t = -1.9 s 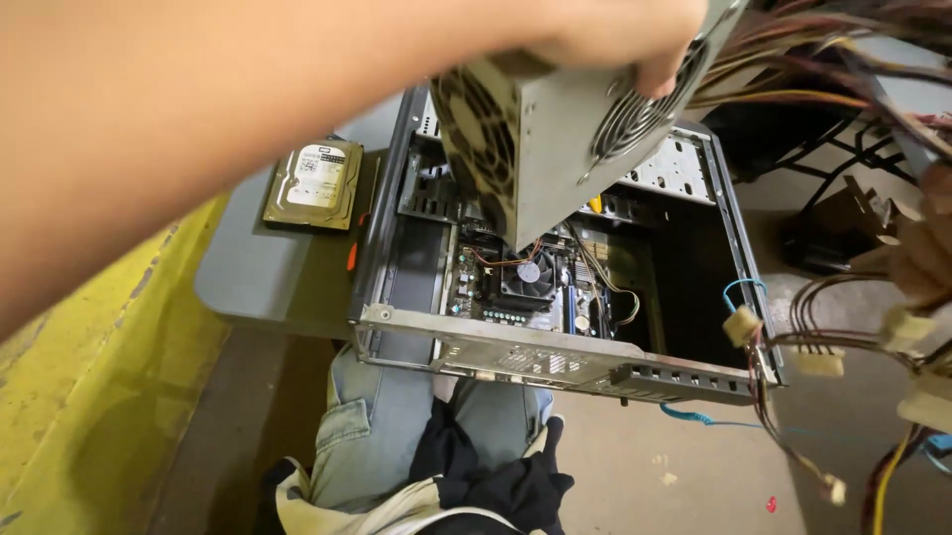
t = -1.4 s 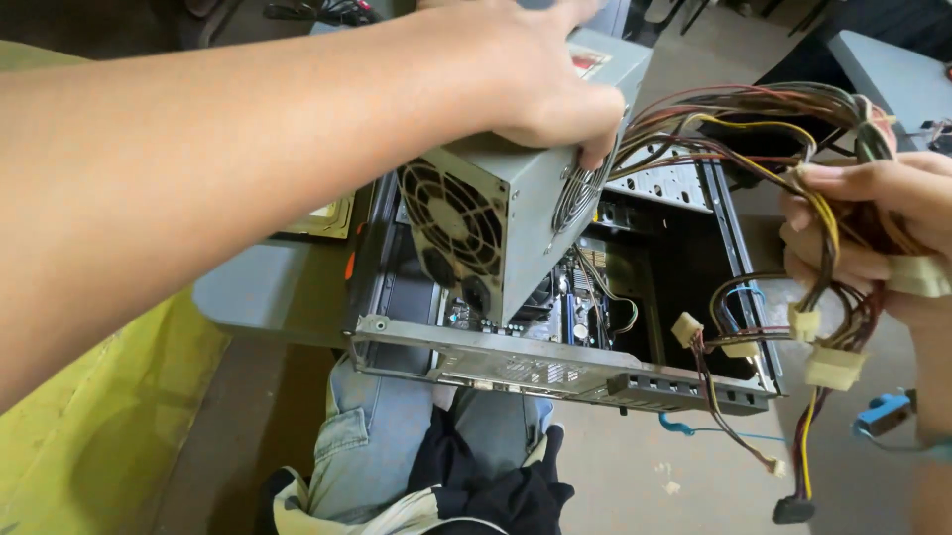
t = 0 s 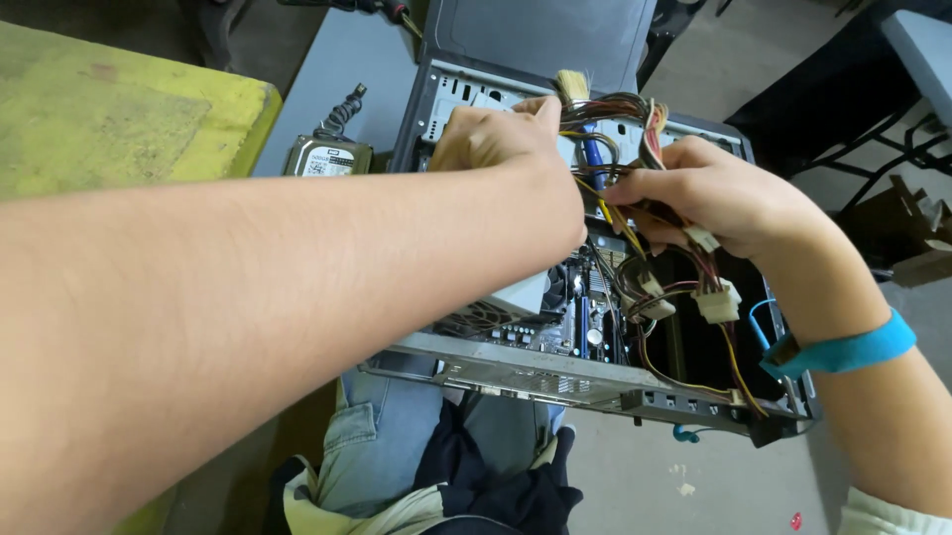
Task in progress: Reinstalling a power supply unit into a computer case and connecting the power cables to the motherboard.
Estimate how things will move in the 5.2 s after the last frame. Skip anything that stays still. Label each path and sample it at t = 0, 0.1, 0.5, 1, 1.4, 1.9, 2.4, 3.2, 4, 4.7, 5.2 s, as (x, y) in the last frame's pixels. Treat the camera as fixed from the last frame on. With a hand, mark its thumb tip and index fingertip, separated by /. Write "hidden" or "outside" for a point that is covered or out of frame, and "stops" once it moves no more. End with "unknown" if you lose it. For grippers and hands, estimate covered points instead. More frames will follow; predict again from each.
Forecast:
grey metal power supply unit: (506, 282) (504, 291) (479, 256) (462, 255) (453, 262) (450, 262) (444, 265) (435, 253) (404, 262) (407, 264) (412, 266)
bundle of multicolored power cables: (647, 193) (640, 194) (600, 219) (565, 241) (555, 247) (548, 244) (551, 247) (564, 243) (558, 237) stops
left hand: (498, 222)/(513, 110) (431, 223)/(517, 96) (422, 249)/(481, 160) (415, 239)/(460, 157) (411, 262)/(455, 175) (431, 266)/(445, 196) (391, 263)/(443, 176) (481, 224)/(420, 147) (335, 348)/(357, 278) (331, 337)/(391, 300) (330, 336)/(388, 303)
right hand: (620, 189)/(639, 221) (607, 196)/(631, 228) (570, 229)/(613, 265) (531, 261)/(579, 294) (520, 269)/(584, 292) (523, 271)/(573, 298) (535, 265)/(582, 294) (552, 272)/(588, 284) (432, 232)/(439, 184) (435, 234)/(428, 207) (440, 237)/(428, 208)

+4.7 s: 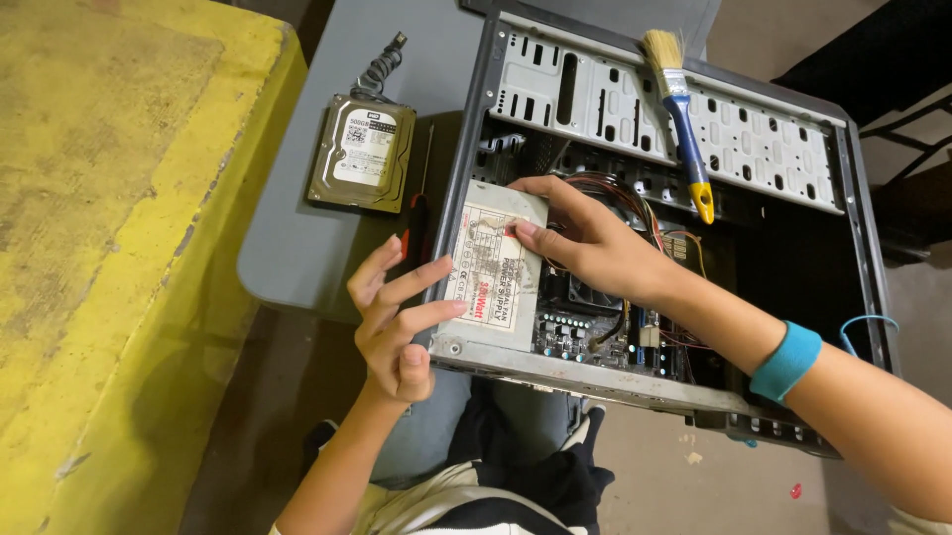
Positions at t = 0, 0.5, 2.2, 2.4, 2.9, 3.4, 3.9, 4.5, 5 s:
grey metal power supply unit: (494, 267) (494, 266) (509, 282) stops
bundle of multicolored power cables: (640, 226) (640, 226) (640, 226) (640, 226) (636, 234) (641, 236) (670, 225) (668, 292) (641, 278)
left hand: (416, 352)/(472, 305) (415, 351)/(469, 308) (633, 391)/(698, 385) (724, 288)/(794, 268) (792, 326)/(799, 301) (779, 336)/(780, 337) (835, 314)/(828, 312) (625, 277)/(688, 243) (642, 227)/(660, 214)

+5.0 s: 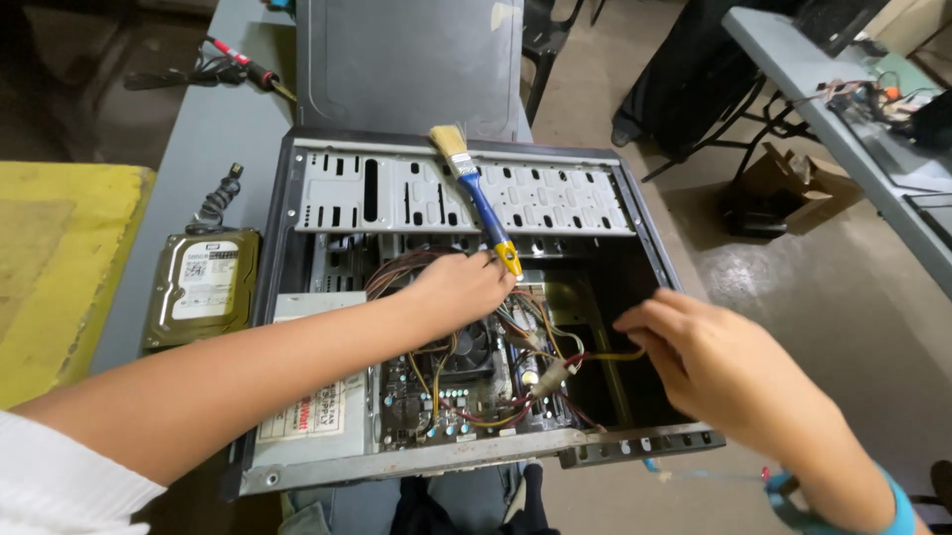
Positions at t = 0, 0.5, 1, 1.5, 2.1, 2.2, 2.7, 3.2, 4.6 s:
bundle of multicolored power cables: (498, 334) (484, 323) (478, 324) (463, 340) (443, 324) (443, 322) (466, 343) (446, 289) (482, 303)
left hand: (486, 287)/(498, 272) (461, 290)/(475, 293) (452, 284)/(472, 284) (443, 299)/(456, 307) (436, 296)/(426, 290) (438, 290)/(428, 286) (431, 328)/(461, 322) (531, 369)/(492, 359) (518, 317)/(531, 319)
right hand: (647, 344)/(631, 333) (567, 325)/(542, 311) (545, 340)/(519, 310) (532, 326)/(539, 301) (522, 303)/(518, 305) (516, 296)/(515, 301) (522, 265)/(515, 270) (530, 270)/(518, 254) (529, 345)/(534, 334)

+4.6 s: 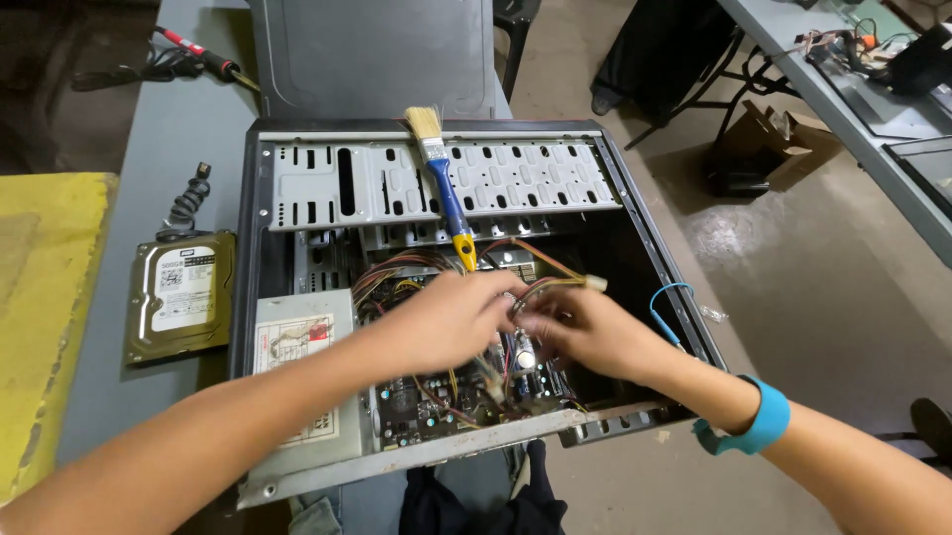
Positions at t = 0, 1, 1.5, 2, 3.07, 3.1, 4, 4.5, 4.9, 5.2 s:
bundle of multicolored power cables: (469, 290) (461, 310) (461, 294) (454, 313) (439, 297) (438, 297) (429, 275) (448, 297) (460, 299) (462, 309)
left hand: (504, 302)/(519, 303) (426, 304)/(431, 284) (484, 344)/(488, 353) (400, 292)/(424, 297) (482, 304)/(466, 303) (481, 302)/(465, 303) (468, 290)/(467, 295) (404, 256)/(410, 251) (447, 306)/(439, 257) (473, 328)/(454, 282)
right hand: (520, 329)/(525, 316) (565, 305)/(556, 307) (559, 319)/(539, 323) (590, 352)/(574, 357) (536, 343)/(533, 338) (537, 346)/(529, 344) (518, 321)/(518, 320) (519, 309)/(503, 302) (523, 309)/(514, 296) (522, 307)/(513, 296)

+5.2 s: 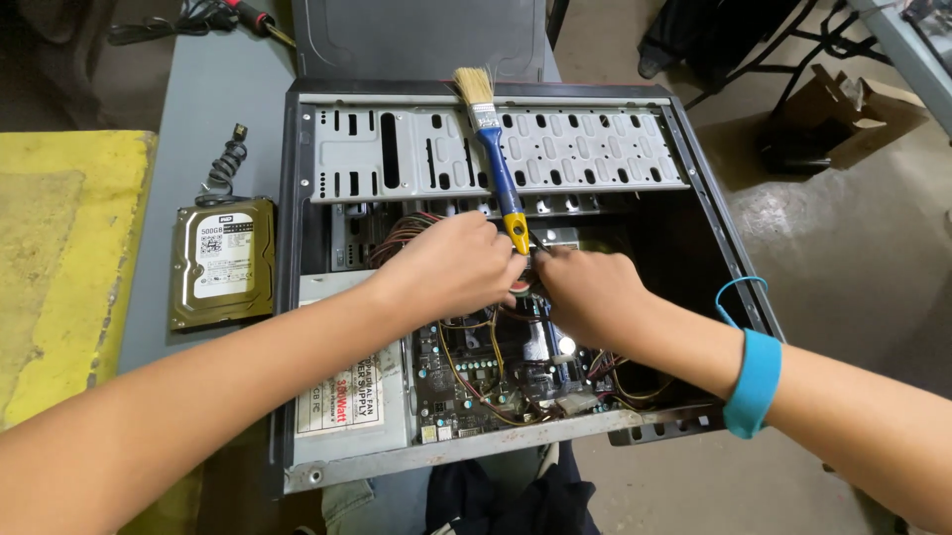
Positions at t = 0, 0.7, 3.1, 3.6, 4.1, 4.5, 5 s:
bundle of multicolored power cables: (498, 290) (483, 285) (485, 319) (484, 317) (480, 322) (480, 323) (471, 323)
left hand: (510, 311)/(492, 261) (471, 249)/(457, 239) (498, 207)/(500, 210) (503, 203)/(500, 214) (497, 253)/(486, 234) (481, 228)/(495, 212) (509, 248)/(510, 248)
right hand: (562, 290)/(552, 277) (534, 249)/(523, 234) (616, 401)/(620, 402) (622, 396)/(635, 418) (621, 394)/(627, 410) (620, 395)/(621, 404) (614, 394)/(615, 403)

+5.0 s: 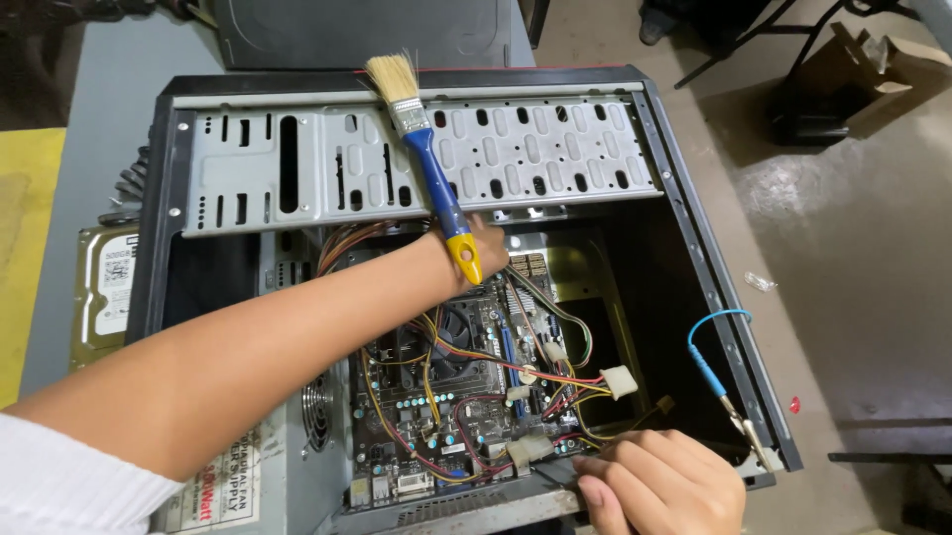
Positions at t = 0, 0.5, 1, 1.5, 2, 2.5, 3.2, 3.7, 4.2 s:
bundle of multicolored power cables: (439, 339) (452, 334) (446, 327) (447, 332) (441, 332) (447, 344) (455, 341) (447, 339) (445, 316)
left hand: (480, 253)/(482, 253) (466, 255)/(470, 243) (504, 230)/(498, 244) (497, 255)/(480, 257) (483, 253)/(482, 253) (474, 261)/(481, 262) (492, 253)/(497, 247) (480, 260)/(485, 257) (459, 205)/(472, 192)
right hand: (580, 468)/(582, 473) (587, 468)/(580, 475) (588, 456)/(579, 464) (590, 462)/(578, 461) (586, 462)/(580, 455) (581, 488)/(578, 454) (584, 461)/(583, 458) (581, 469)/(569, 458) (585, 476)/(585, 499)

